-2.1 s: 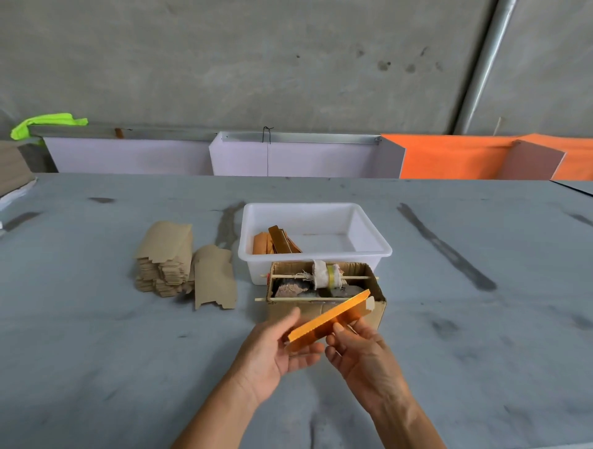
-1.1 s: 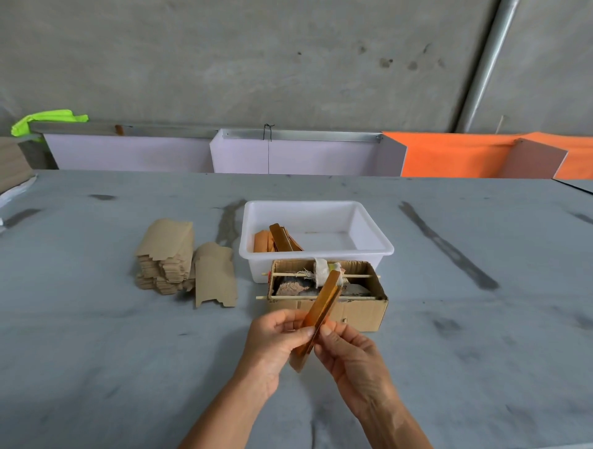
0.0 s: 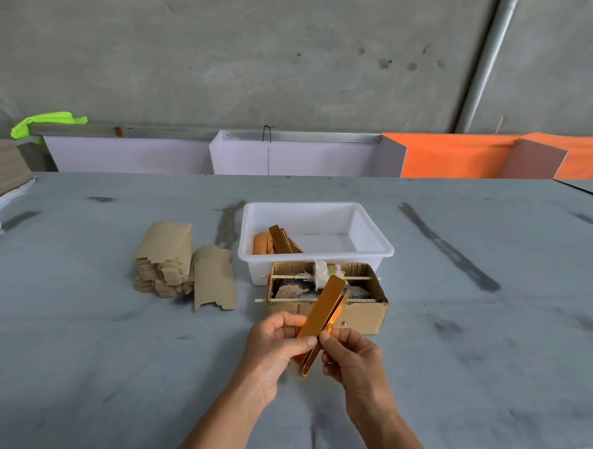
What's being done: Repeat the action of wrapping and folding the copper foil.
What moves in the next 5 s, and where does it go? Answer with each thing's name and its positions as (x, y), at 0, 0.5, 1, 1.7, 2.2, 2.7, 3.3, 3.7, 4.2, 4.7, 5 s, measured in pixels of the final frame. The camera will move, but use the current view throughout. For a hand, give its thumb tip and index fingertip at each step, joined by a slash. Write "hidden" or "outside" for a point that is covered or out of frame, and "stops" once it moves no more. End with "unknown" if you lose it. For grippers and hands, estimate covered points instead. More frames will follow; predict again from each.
copper foil carton blank: (321, 322) (321, 322) (324, 329) (312, 313) (291, 301) (274, 298) (277, 302) (288, 305) (286, 295) stops
left hand: (316, 341)/(311, 325) (309, 342)/(307, 325) (309, 356)/(316, 322) (313, 325)/(308, 318) (289, 308)/(285, 303) (274, 304)/(269, 300) (276, 309)/(272, 305) (290, 313)/(285, 313) (287, 302)/(282, 301) stops
right hand: (319, 334)/(318, 340) (318, 337)/(315, 339) (327, 331)/(335, 339) (320, 320)/(326, 323) (351, 288)/(347, 302) (342, 291)/(341, 290) (340, 291)/(336, 284) (346, 275)/(336, 273) (339, 282)/(338, 274) (337, 303)/(343, 296) (339, 316)/(340, 313)

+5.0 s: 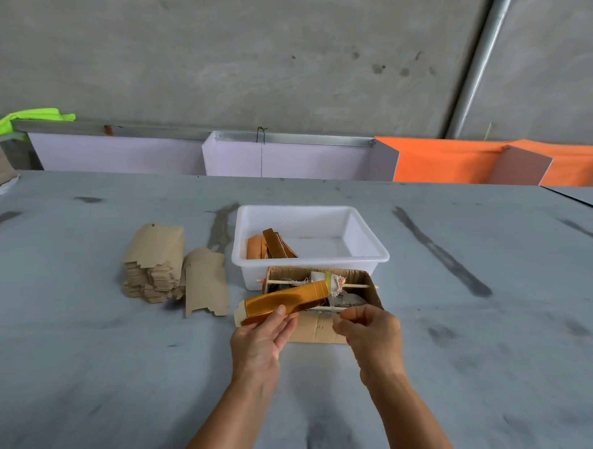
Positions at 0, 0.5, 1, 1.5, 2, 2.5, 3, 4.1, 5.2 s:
copper foil carton blank: (284, 301) (284, 302) (284, 301) (285, 302) (292, 304) (293, 306) (291, 310) (283, 316) (305, 323)
left hand: (285, 308)/(281, 307) (285, 309)/(281, 306) (286, 308)/(281, 304) (286, 307)/(279, 301) (291, 309)/(289, 302) (293, 311)/(290, 305) (295, 313)/(284, 304) (288, 309)/(272, 308) (310, 317)/(293, 318)
right hand: (335, 323)/(337, 320) (332, 325)/(336, 322) (333, 330)/(331, 323) (322, 337)/(326, 331) (301, 320)/(304, 316) (298, 317)/(302, 309) (294, 323)/(299, 319) (286, 341)/(299, 335) (309, 337)/(310, 333)

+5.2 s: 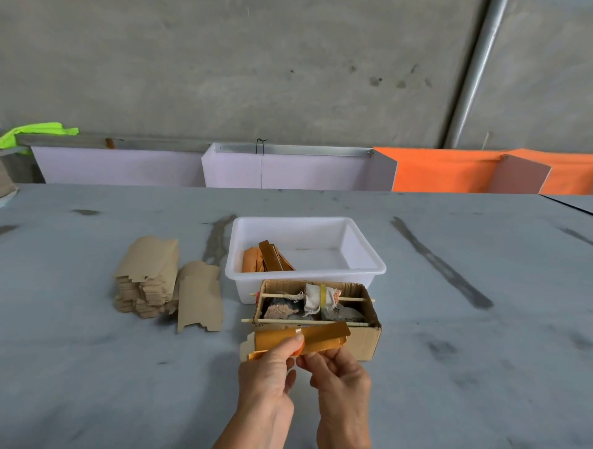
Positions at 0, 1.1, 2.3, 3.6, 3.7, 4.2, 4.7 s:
copper foil carton blank: (298, 340) (304, 336) (301, 343) (301, 322) (297, 321) (293, 304) (281, 264)
left hand: (303, 333)/(286, 334) (299, 341)/(293, 348) (302, 337)/(299, 343) (264, 314)/(263, 313) (262, 312)/(261, 312) (290, 314)/(283, 310) (275, 268)/(273, 265)
right hand: (302, 354)/(302, 350) (302, 350)/(309, 343) (302, 340)/(301, 340) (304, 322)/(303, 332) (300, 322)/(300, 330) (294, 305)/(292, 312) (291, 268)/(292, 267)

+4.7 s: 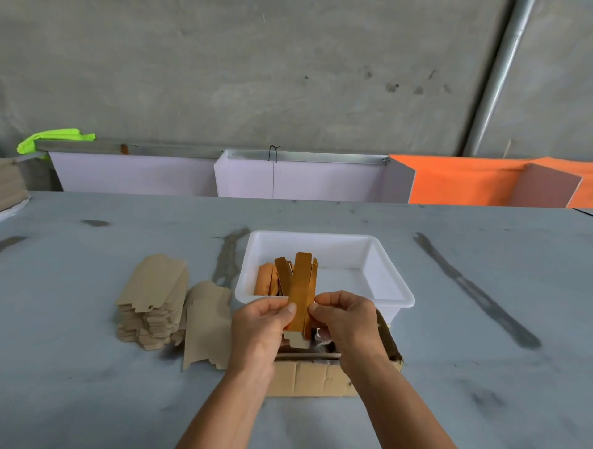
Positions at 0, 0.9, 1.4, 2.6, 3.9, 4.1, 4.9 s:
copper foil carton blank: (301, 296) (278, 277) stops
copper foil carton blank: (208, 325) (208, 325) (204, 315) (223, 336) (328, 443) (327, 443) (325, 436)
left hand: (294, 302)/(292, 298) (264, 292)/(273, 278) (180, 346)/(192, 320) (184, 324)/(170, 310) outside outside outside
right hand: (313, 302)/(313, 302) (288, 273)/(280, 274) (213, 335)/(201, 327) (243, 332)/(239, 358) outside outside outside

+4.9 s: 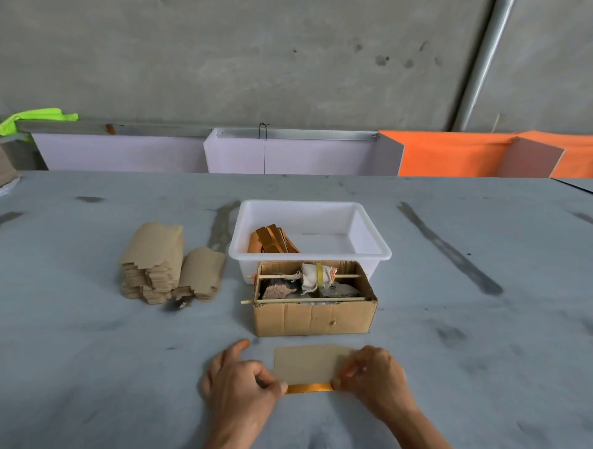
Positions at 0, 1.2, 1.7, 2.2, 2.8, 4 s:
copper foil carton blank: (312, 368) (312, 368) (311, 376) (309, 385) (307, 380) (312, 382)
left hand: (287, 378)/(274, 386) (278, 352)/(287, 339) (296, 353)/(285, 346) (303, 365)/(288, 352) (291, 353)/(294, 349) (292, 410)/(289, 400)
right hand: (331, 380)/(340, 380) (346, 388)/(340, 382) (333, 349)/(331, 348) (332, 354)/(328, 343) (321, 346)/(312, 344) (334, 379)/(318, 380)

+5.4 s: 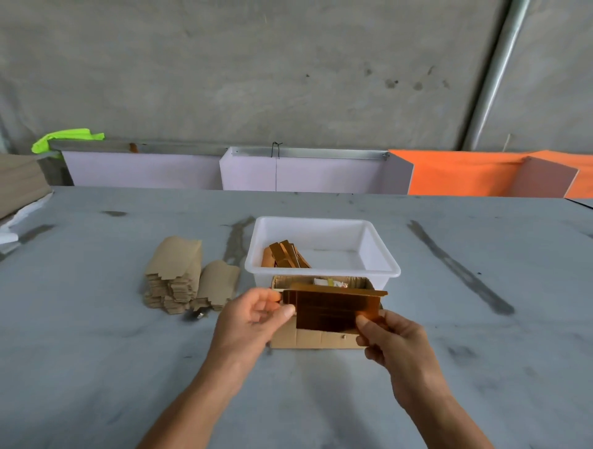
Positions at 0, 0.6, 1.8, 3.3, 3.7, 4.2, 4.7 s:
copper foil carton blank: (332, 308) (314, 295) (316, 288) (307, 294) (308, 302) (303, 306) (297, 310)
left hand: (290, 309)/(284, 298) (291, 295)/(296, 304) (303, 296)/(301, 297) (312, 303)/(301, 300) (315, 313)/(301, 299) (284, 308)/(291, 309) (304, 320)/(297, 315)
right hand: (355, 319)/(352, 322) (363, 300)/(369, 284) (345, 305)/(343, 307) (332, 307)/(349, 297) (314, 318)/(324, 316) (337, 320)/(325, 318) (331, 319)/(320, 320)

